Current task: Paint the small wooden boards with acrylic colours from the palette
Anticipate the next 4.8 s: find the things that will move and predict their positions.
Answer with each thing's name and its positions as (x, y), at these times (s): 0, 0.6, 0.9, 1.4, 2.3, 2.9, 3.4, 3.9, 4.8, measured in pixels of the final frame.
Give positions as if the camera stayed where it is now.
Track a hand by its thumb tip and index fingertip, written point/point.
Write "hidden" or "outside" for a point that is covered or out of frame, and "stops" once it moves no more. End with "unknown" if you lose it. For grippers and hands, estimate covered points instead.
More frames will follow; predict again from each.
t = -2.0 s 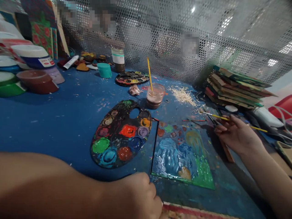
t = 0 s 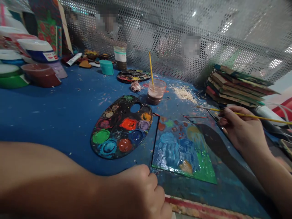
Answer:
thin yellow paintbrush: (245, 115) (241, 115) (239, 114) (241, 112) (166, 111) (203, 134) (203, 142) (197, 149) (196, 155)
left hand: (149, 213)/(149, 216) (151, 214)/(150, 215) (151, 214)/(151, 214) (154, 212)/(151, 214) (159, 218)/outside (152, 218)/(153, 217) (155, 214)/(155, 211) (160, 217)/(155, 212) outside/(154, 213)
right hand: (222, 110)/(225, 109) (217, 114)/(221, 109) (220, 110)/(222, 108) (225, 110)/(226, 110) (143, 121)/(144, 129) (184, 136)/(181, 145) (179, 145)/(179, 154) (180, 150)/(182, 161) (180, 154)/(177, 166)

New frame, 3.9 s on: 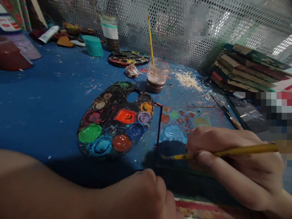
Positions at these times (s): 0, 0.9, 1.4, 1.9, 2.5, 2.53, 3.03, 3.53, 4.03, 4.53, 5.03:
thin yellow paintbrush: (227, 152) (231, 164) (227, 153) (236, 148) (227, 143) (229, 143) (231, 138) (233, 131) (208, 1) (166, 51) outside
left hand: (165, 216)/(161, 216) outside/(160, 218) (166, 216)/(161, 217) (168, 216)/(161, 217) (166, 217)/(158, 218) (165, 217)/(158, 218) (163, 218)/outside outside outside (166, 214)/outside (165, 215)/outside
right hand: (200, 154)/(201, 168) (204, 164)/(196, 176) (193, 153)/(195, 164) (196, 148)/(197, 161) (192, 145)/(189, 152) (192, 145)/(189, 152) (191, 141)/(189, 153) (205, 131)/(199, 140) (181, 32)/(178, 38) (164, 40)/(166, 50) outside/(166, 1)

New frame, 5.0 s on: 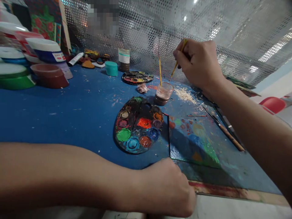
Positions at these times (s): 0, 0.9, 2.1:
thin yellow paintbrush: (179, 57) (166, 92) (181, 93)
right hand: (176, 53)/(178, 62) (165, 81)/(169, 90) (182, 82)/(180, 94)

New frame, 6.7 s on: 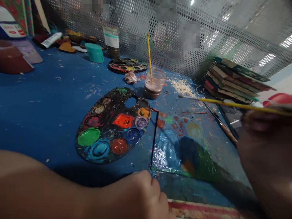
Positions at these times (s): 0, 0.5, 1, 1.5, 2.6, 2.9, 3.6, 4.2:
thin yellow paintbrush: hidden (192, 48) (160, 61) (168, 14) (127, 76) (126, 77) (153, 81) (129, 101)
left hand: (157, 214)/(154, 217) (160, 218)/outside (163, 216)/outside (163, 217)/outside outside outside (161, 213)/outside (163, 218)/outside

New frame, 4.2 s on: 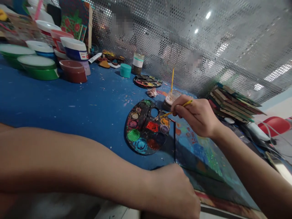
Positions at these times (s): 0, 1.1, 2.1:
thin yellow paintbrush: (174, 111) (185, 125) (211, 109)
right hand: (175, 107)/(176, 117) (191, 127)/(185, 129) (223, 111)/(221, 109)

